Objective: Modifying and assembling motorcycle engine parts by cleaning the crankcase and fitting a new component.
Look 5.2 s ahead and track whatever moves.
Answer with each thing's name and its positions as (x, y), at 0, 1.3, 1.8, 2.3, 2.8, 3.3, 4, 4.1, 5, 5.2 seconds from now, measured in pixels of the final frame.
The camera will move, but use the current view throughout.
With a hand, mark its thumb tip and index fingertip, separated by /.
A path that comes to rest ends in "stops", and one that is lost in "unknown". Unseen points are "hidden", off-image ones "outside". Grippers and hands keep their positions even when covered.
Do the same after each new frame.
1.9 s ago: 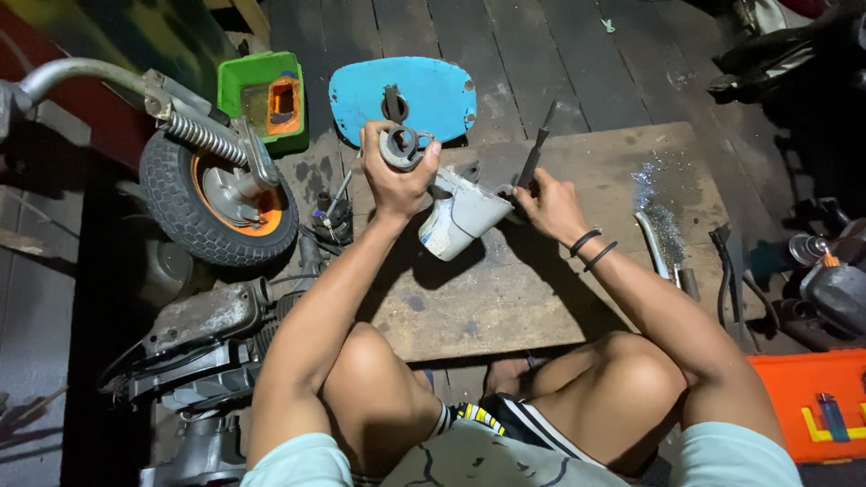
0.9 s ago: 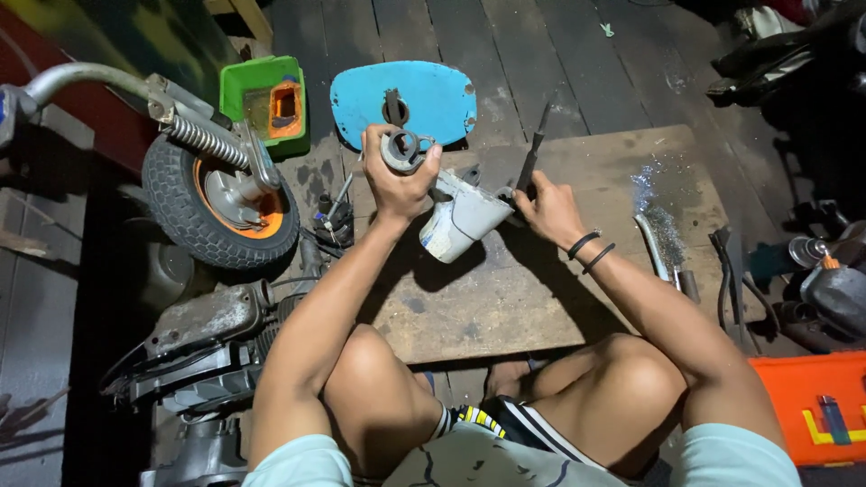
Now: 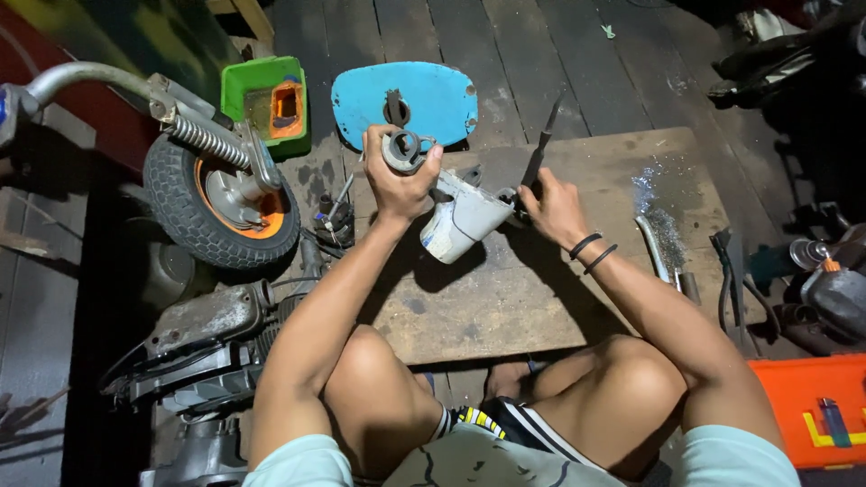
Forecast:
dark flat metal file: (541, 147) (520, 155) (522, 152) (524, 155) (525, 154) (526, 153) (529, 152) (529, 152) (523, 155) (532, 153)

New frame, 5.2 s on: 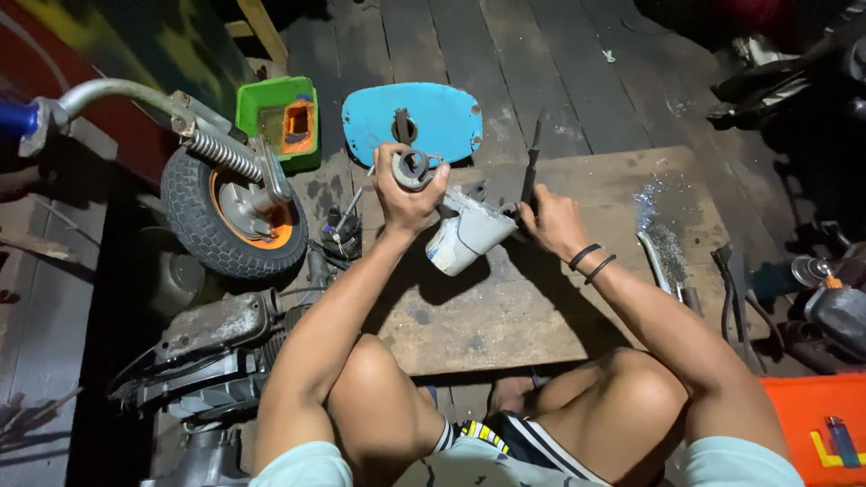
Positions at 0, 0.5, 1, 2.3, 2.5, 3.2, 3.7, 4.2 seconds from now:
dark flat metal file: (532, 165) (529, 168) (534, 166) (524, 160) (524, 158) (524, 167) (501, 173) (513, 168)
right hand: (522, 206)/(536, 206) (522, 210)/(537, 206) (525, 202)/(535, 200) (521, 203)/(530, 205) (521, 202)/(532, 205) (520, 209)/(528, 209) (522, 224)/(525, 208) (517, 201)/(531, 203)

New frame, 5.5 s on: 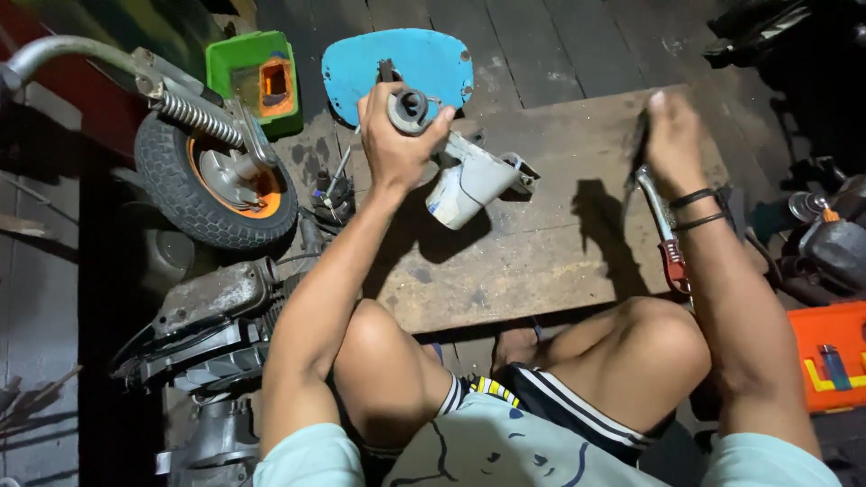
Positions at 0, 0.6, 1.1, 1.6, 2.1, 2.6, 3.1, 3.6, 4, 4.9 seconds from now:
grey cast metal housing: (459, 169) (484, 183) (518, 201) (518, 196) (517, 193) (514, 194) (517, 200) (516, 198) stops
dark flat metal file: (637, 162) (625, 213) stops
small dark piece of sandpaper: hidden (561, 176) (555, 190) (554, 187) (547, 187) (546, 188) (546, 189) (541, 188) stops
left hand: (453, 113)/(413, 99) (480, 183)/(438, 155) (529, 235)/(509, 235) (524, 233)/(510, 239) (525, 239)/(508, 228) (519, 216)/(506, 229) (517, 233)/(506, 241) (521, 221)/(504, 240) (535, 253)/(499, 224) (528, 258)/(499, 230)
right hand: (659, 99)/(653, 120) (561, 181)/(556, 177) (557, 201)/(556, 189) (551, 194)/(557, 191) (553, 192)/(556, 193) (552, 193)/(553, 194) (549, 192)/(553, 190) (544, 191)/(546, 190) (541, 187)/(543, 187) (536, 194)/(538, 194)

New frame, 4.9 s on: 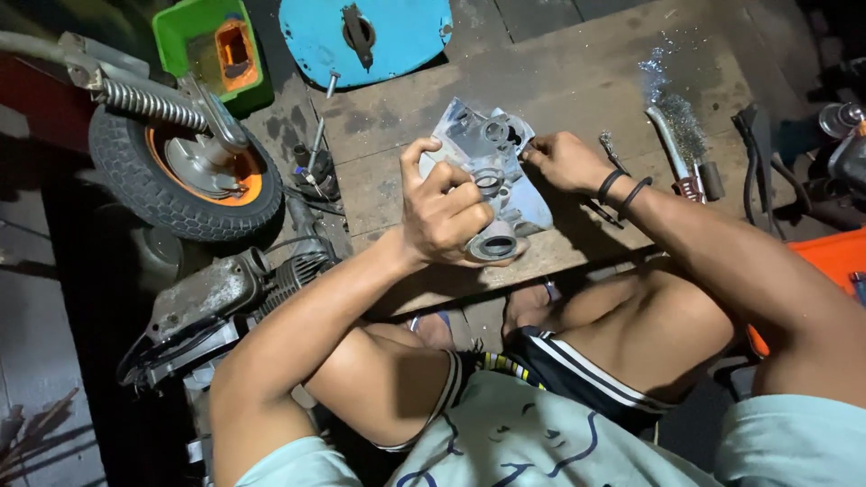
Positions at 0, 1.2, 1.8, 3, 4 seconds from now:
grey cast metal housing: (490, 173) (473, 165) (463, 143) (425, 115) (432, 161)
small dark piece of sandpaper: (529, 149) (564, 99) hidden hidden hidden
left hand: (513, 249)/(479, 217) (489, 177)/(423, 135) (440, 126)/(400, 111) (369, 100)/(373, 84) (426, 101)/(429, 106)
right hand: (528, 159)/(531, 158) (546, 106)/(558, 102) (486, 154)/(504, 89) (474, 118)/(497, 50) (473, 149)/(487, 77)

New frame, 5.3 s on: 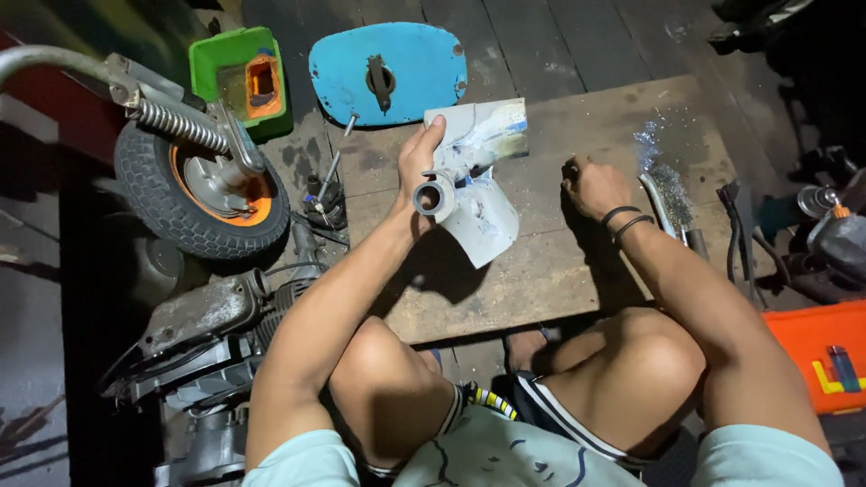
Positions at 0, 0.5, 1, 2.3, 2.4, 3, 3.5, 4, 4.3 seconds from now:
grey cast metal housing: (468, 173) (485, 168) (521, 180) (493, 177) (491, 177) (489, 173) (475, 172) stops
thin silver-tipped hand tool: (705, 237) (705, 237) (705, 237) (705, 237) (728, 216) (765, 184) (676, 154) (638, 162) (646, 171)
small dark piece of sandpaper: (571, 172) (729, 143) (740, 187) hidden hidden hidden hidden hidden hidden
left hand: (449, 116)/(442, 113) (453, 116)/(470, 116) (496, 127)/(512, 126) (463, 127)/(477, 124) (461, 126)/(476, 125) (456, 121)/(472, 121) (458, 111)/(447, 110) stops
right hand: (568, 186)/(578, 177) (725, 150)/(724, 146) (737, 206)/(755, 210) (699, 234)/(724, 239) (702, 231)/(725, 236) (739, 181)/(741, 147) (639, 144)/(625, 111) (608, 150)/(606, 142) (612, 163)/(624, 166)

